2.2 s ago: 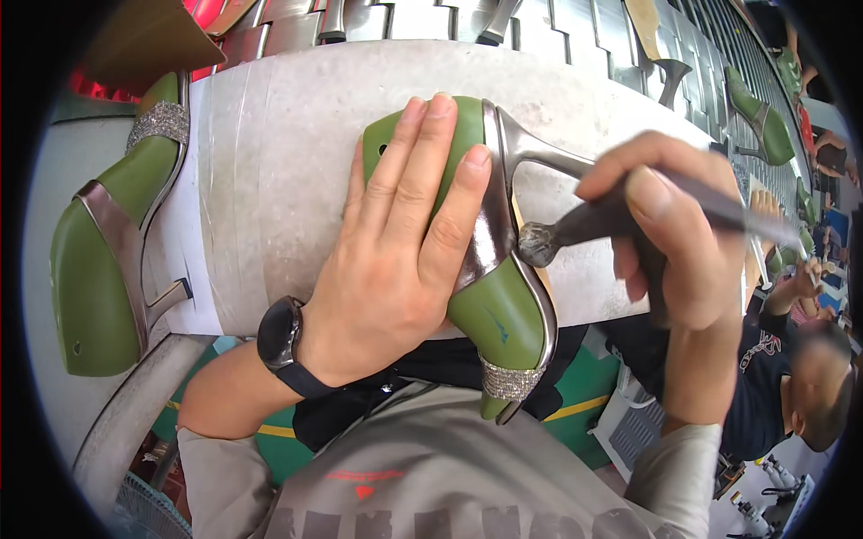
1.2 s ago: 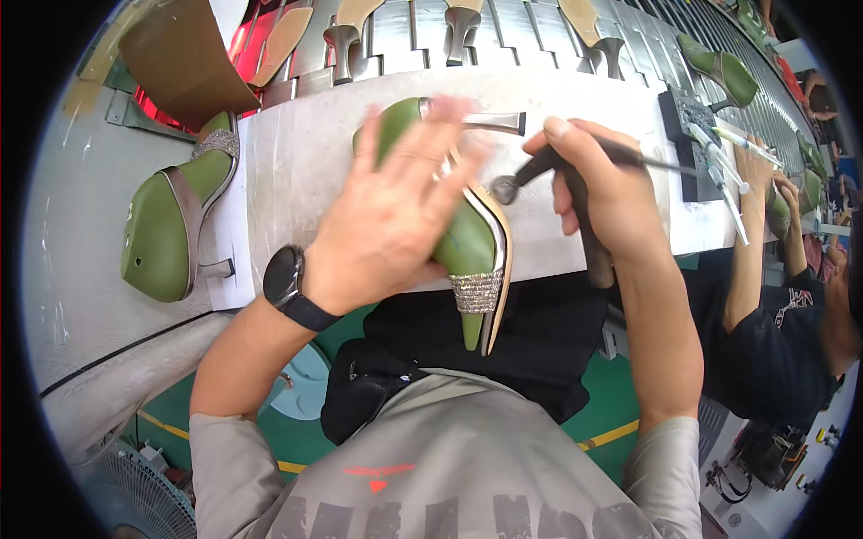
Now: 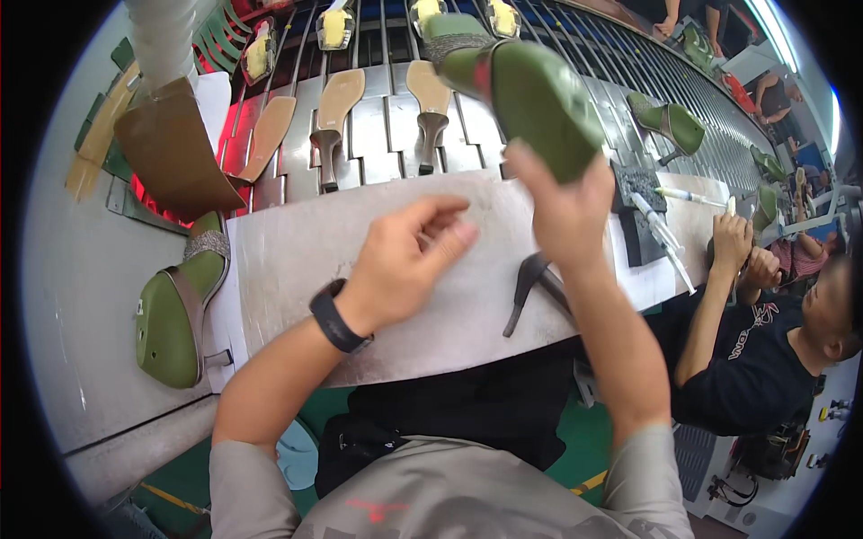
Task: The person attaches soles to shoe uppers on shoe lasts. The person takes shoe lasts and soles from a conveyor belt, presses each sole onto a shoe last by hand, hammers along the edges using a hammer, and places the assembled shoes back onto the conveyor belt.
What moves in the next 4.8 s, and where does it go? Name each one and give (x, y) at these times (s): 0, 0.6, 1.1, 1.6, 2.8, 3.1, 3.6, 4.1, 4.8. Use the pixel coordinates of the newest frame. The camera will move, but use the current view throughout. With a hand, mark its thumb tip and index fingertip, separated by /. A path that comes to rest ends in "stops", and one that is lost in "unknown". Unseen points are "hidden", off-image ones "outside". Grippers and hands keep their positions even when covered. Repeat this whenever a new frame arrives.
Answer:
green shoe last with metallic upper: (427, 15) (427, 15) (427, 15) (427, 15) (290, 215) (304, 198) (362, 212) (362, 207) (391, 231)
tan sole with metallic heel: (429, 97) (429, 97) (434, 92) hidden (437, 248) (470, 220) (431, 220) (444, 218) (512, 374)
left hand: (473, 229)/(469, 209) (475, 279)/(471, 255) (469, 279)/(468, 255) (472, 283)/(466, 259) (336, 271)/(285, 218) (220, 213)/(270, 164) (216, 191)/(318, 156) (216, 200)/(326, 160) (265, 294)/(325, 159)
right hand: (511, 149)/(544, 100) (556, 71)/(567, 66) (425, 122)/(435, 112) outside (410, 268)/(389, 280) (435, 238)/(438, 252) (451, 239)/(427, 273) (459, 289)/(466, 280) (486, 397)/(470, 380)

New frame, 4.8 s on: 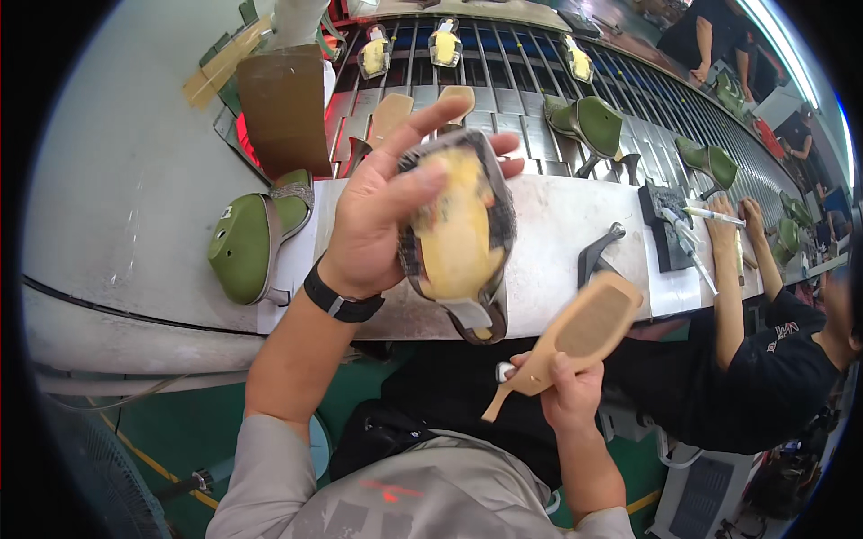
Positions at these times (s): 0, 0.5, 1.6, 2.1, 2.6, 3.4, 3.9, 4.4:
green shoe last with metallic upper: (456, 232) (514, 266) (506, 313) (534, 280) (549, 258) (455, 324) (477, 238) (472, 235)
tan sole with metallic heel: (566, 348) (526, 350) (550, 356) (593, 298) (597, 285) (433, 381) (468, 307) (475, 300)
left hand: (442, 169)/(478, 114) (515, 284)/(559, 218) (561, 351)/(587, 252) (577, 175)/(612, 175) (576, 266)/(598, 178) (417, 315)/(405, 297) (418, 303)/(415, 273) (448, 298)/(458, 277)
right hand: (549, 355)/(535, 341) (514, 369)/(480, 352) (541, 378)/(503, 368) (611, 285)/(558, 286) (610, 285)/(563, 281) (454, 389)/(489, 399) (490, 305)/(498, 292) (482, 298)/(502, 291)

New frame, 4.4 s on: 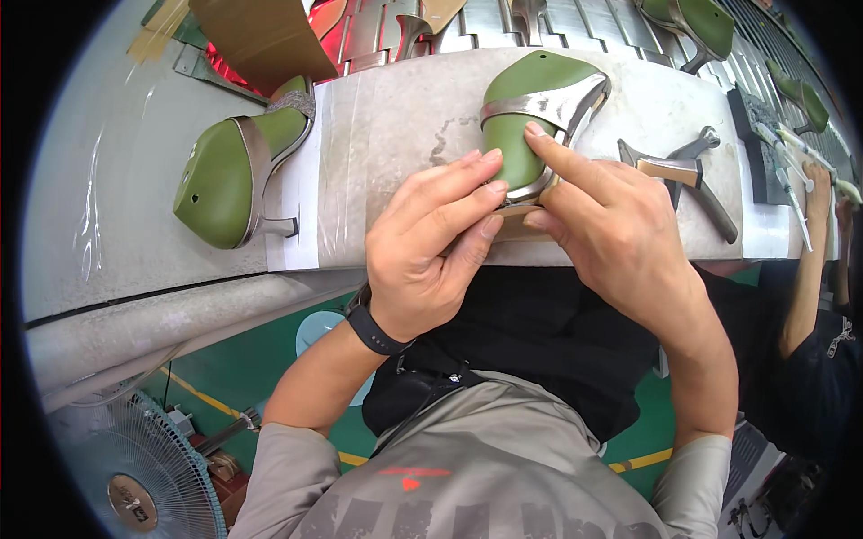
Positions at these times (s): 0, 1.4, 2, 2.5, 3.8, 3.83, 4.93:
green shoe last with metallic upper: (529, 132) (507, 165) (486, 160) (472, 170) (534, 192) (532, 192) (527, 155)
tan sole with metallic heel: (529, 216) (561, 219) (529, 196) (504, 218) (588, 197) (585, 196) (582, 153)
left hand: (490, 213)/(502, 182) (533, 72)/(571, 88) (472, 21)/(560, 92) (483, 67)/(515, 75) (599, 57)/(589, 75) (604, 60)/(592, 73) (527, 71)/(495, 32)
right hand: (538, 213)/(568, 204) (583, 175)/(603, 115) (567, 185)/(545, 124) (541, 124)/(546, 102) (566, 132)/(587, 132) (559, 131)/(578, 133) (544, 102)/(568, 78)

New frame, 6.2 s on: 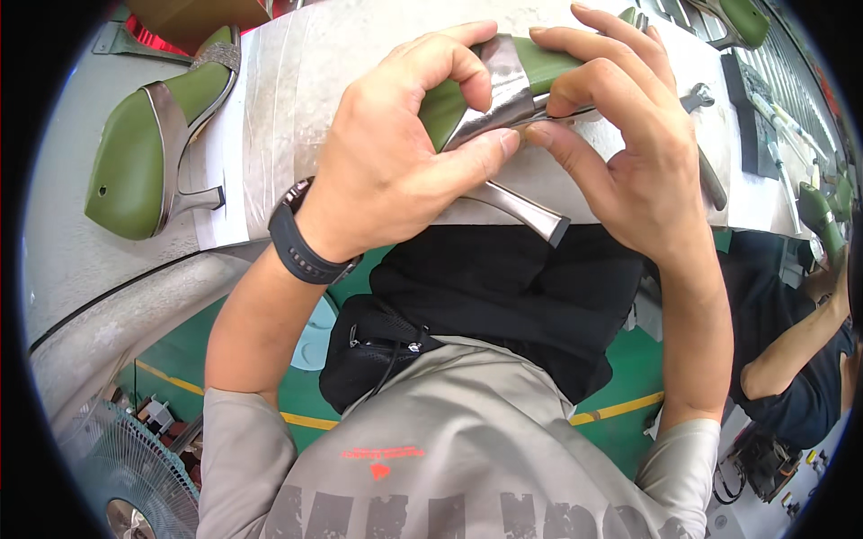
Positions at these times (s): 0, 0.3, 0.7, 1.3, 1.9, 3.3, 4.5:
dark metal cobbler's hammer: (694, 135) (694, 135) (694, 135) (680, 125) (762, 72) (728, 154) (593, 250)
green shoe last with metallic upper: (512, 84) (516, 81) (525, 81) (542, 78) (572, 74) (569, 71) (561, 96)
tan sole with metallic heel: (519, 141) (521, 130) (542, 129) (557, 136) (602, 118) (600, 120) (568, 139)
left hand: (500, 134)/(476, 101) (497, 128)/(471, 111) (514, 119)/(495, 71) (563, 116)/(551, 31) (606, 92)/(588, 16) (595, 62)/(587, 18) (558, 51)/(551, 54)
right hand: (549, 133)/(570, 110) (550, 122)/(569, 101) (599, 120)/(620, 99) (687, 143)/(700, 107) (751, 54)/(714, 36) (679, 144)/(682, 98) (535, 231)/(556, 163)

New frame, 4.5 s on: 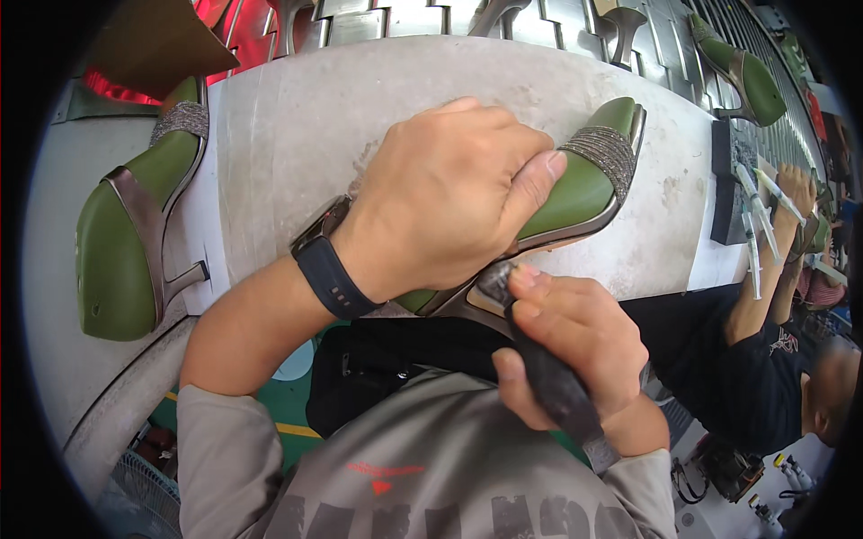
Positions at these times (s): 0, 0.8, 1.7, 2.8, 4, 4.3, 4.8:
dark metal cobbler's hammer: (546, 364) (726, 149) hidden (627, 435) (670, 357) (685, 239) (704, 197)
green shoe last with metallic upper: (539, 202) (551, 183) (687, 304) (476, 244) (487, 221) (489, 222) (485, 216)
tan sole with metallic heel: (539, 251) (565, 222) (751, 312) (531, 240) (544, 233) (548, 234) (554, 253)
left hand: (545, 157)/(537, 147) (564, 219)/(581, 95) (712, 316)/(815, 235) (510, 317)/(525, 323) (530, 340)/(544, 329) (532, 349)/(545, 338) (524, 328)/(541, 329)
right hand: (499, 340)/(523, 300) (686, 100)/(669, 89) (730, 489)/(785, 442) (578, 415)/(606, 354) (611, 384)/(627, 341) (649, 279)/(629, 270) (620, 163)/(602, 135)

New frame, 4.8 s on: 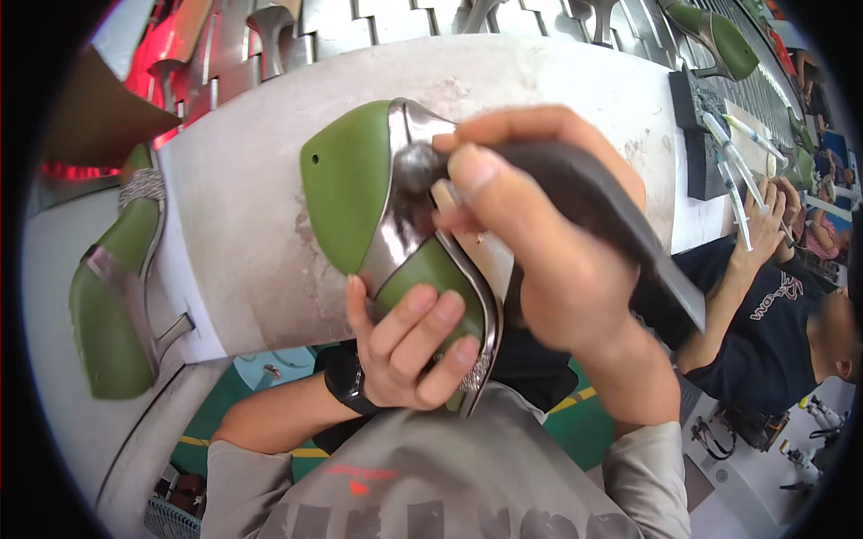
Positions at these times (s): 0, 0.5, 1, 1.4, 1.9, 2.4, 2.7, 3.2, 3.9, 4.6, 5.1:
dark metal cobbler's hammer: (566, 189) (517, 182) (479, 165) (459, 135) (596, 175) (590, 166) stops
green shoe last with metallic upper: (398, 236) (410, 239) (412, 234) (408, 238) (385, 235) (371, 247) (289, 214) (606, 217) outside stops
tan sole with metallic heel: (479, 256) (489, 242) (490, 245) (486, 251) (449, 232) (418, 245) (316, 240) (530, 249) outside stops
tan sole with metallic heel: outside outside outside outside outside outside outside outside outside (523, 1) outside
left hand: (462, 336)/(467, 340) (471, 346)/(475, 345) (470, 339)/(473, 346) (471, 348)/(469, 348) (450, 332)/(433, 330) (426, 344)/(331, 307) (240, 361)/(251, 298) (334, 259)/(347, 204) (350, 268)/(347, 276) outside outside
right hand: (484, 163)/(476, 130) (530, 157)/(515, 157) (487, 173)/(498, 175) (462, 167)/(490, 180) (610, 184)/(613, 147) (600, 171)/(610, 150) (598, 227)/(608, 200) (692, 297)/(625, 196) outside (520, 125)/(529, 79) (524, 102)/(525, 70)

